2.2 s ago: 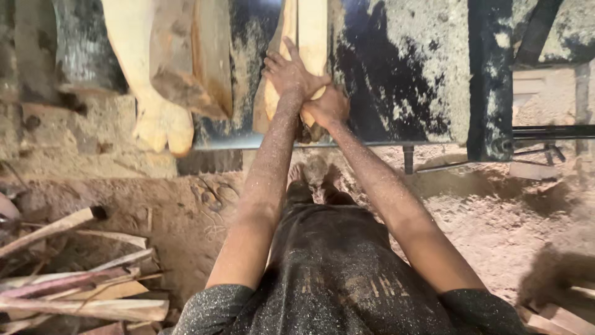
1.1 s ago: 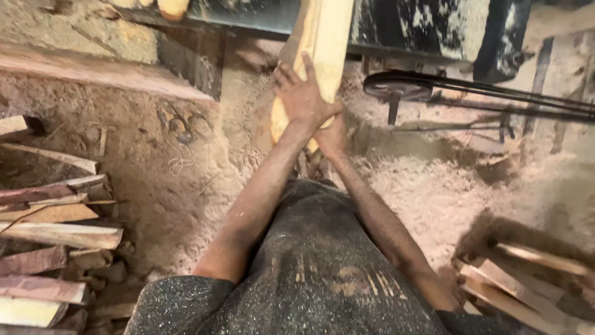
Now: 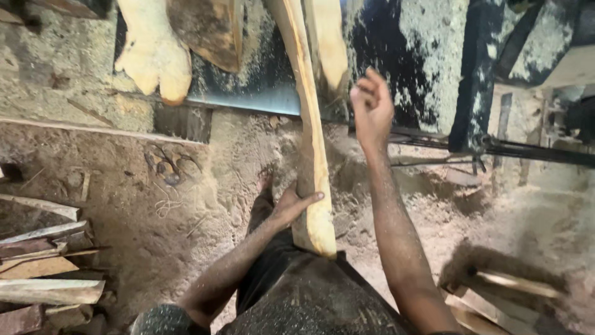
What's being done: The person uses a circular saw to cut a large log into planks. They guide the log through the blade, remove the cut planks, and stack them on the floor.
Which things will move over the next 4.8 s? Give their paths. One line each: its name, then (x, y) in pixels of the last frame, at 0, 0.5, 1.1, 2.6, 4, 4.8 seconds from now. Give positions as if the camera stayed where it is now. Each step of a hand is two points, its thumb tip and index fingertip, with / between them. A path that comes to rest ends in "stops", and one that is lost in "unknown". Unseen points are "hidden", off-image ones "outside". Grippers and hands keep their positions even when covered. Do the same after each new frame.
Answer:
curved bark-edged wood slab: (310, 116) (321, 155) (273, 109) hidden hidden hidden
left hand: (322, 196)/(310, 176) (321, 196)/(313, 179) (263, 122)/(277, 121) outside (301, 297)/(296, 278) (281, 240)/(270, 231)
right hand: (354, 91)/(369, 73) (322, 235)/(326, 209) (324, 273)/(345, 251) outside (363, 312)/(362, 300) (377, 233)/(382, 226)

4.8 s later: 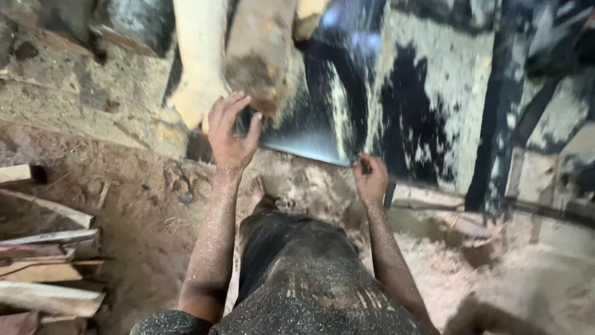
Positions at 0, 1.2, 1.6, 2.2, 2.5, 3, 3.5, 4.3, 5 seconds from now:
flat dark scraper strip: (536, 112) (536, 112) (536, 112) (575, 122) (560, 160) (410, 66) outside (392, 9) (416, 0)
left hand: (260, 116)/(250, 101) (266, 105)/(246, 80) (272, 102)/(249, 71) (277, 117)/(246, 87) (254, 117)/(229, 94) (253, 105)/(232, 85) stops
right hand: (359, 164)/(364, 158) (374, 78)/(394, 62) (359, 131)/(352, 119) (549, 143)/(553, 138) (558, 170)/(576, 172) (425, 104)/(435, 98) (406, 10)/(409, 1) (404, 27)/(410, 4) (434, 17)/outside

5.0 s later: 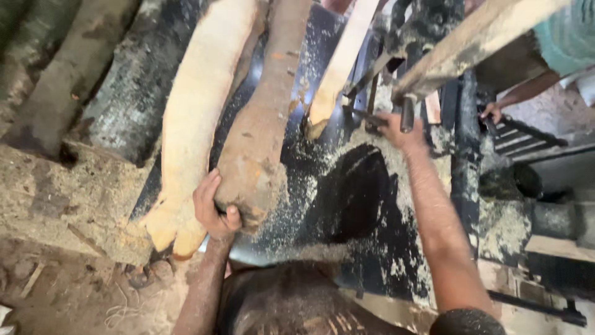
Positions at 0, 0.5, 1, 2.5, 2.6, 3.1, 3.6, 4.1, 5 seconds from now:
straight pale wooden plank: (347, 51) (347, 51) (347, 51) (347, 51) (347, 51) (347, 51) (297, 141) (326, 208) (296, 327)
flat dark scraper strip: (370, 118) (355, 116) (393, 183) (420, 218) stops
left hand: (233, 201)/(217, 175) (235, 202)/(218, 177) (232, 202)/(214, 178) (243, 233)/(223, 219) (242, 236)/(220, 220) (228, 241)/(221, 219) (193, 309)/(194, 299) (210, 297)/(213, 287) (258, 262)/(252, 246)
right hand: (382, 129)/(380, 112) (358, 132)/(365, 125) (391, 208)/(399, 212) (370, 204)/(373, 210) (369, 208)/(372, 214) (280, 221)/(305, 190) (270, 156)/(297, 140) (311, 251)/(328, 231) outside

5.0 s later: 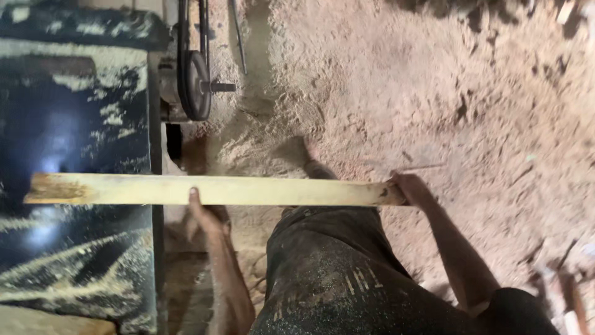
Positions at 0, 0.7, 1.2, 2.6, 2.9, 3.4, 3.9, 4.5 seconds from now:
straight pale wooden plank: (218, 190) (417, 74) hidden hidden hidden hidden hidden hidden
left hand: (194, 192)/(197, 183) (433, 114)/(431, 55) (240, 166)/(234, 152) (222, 155)/(192, 164) (192, 137)/(152, 157) (244, 92)/(204, 81) (199, 158)/(195, 153) (187, 171)/(186, 168)
right hand: (389, 175)/(386, 186) (406, 157)/(382, 156) (372, 92)/(372, 90) (231, 75)/(227, 69) (221, 68)/(223, 63) (216, 44)/(221, 42) (208, 45)/(214, 44) (208, 49)/(214, 47)

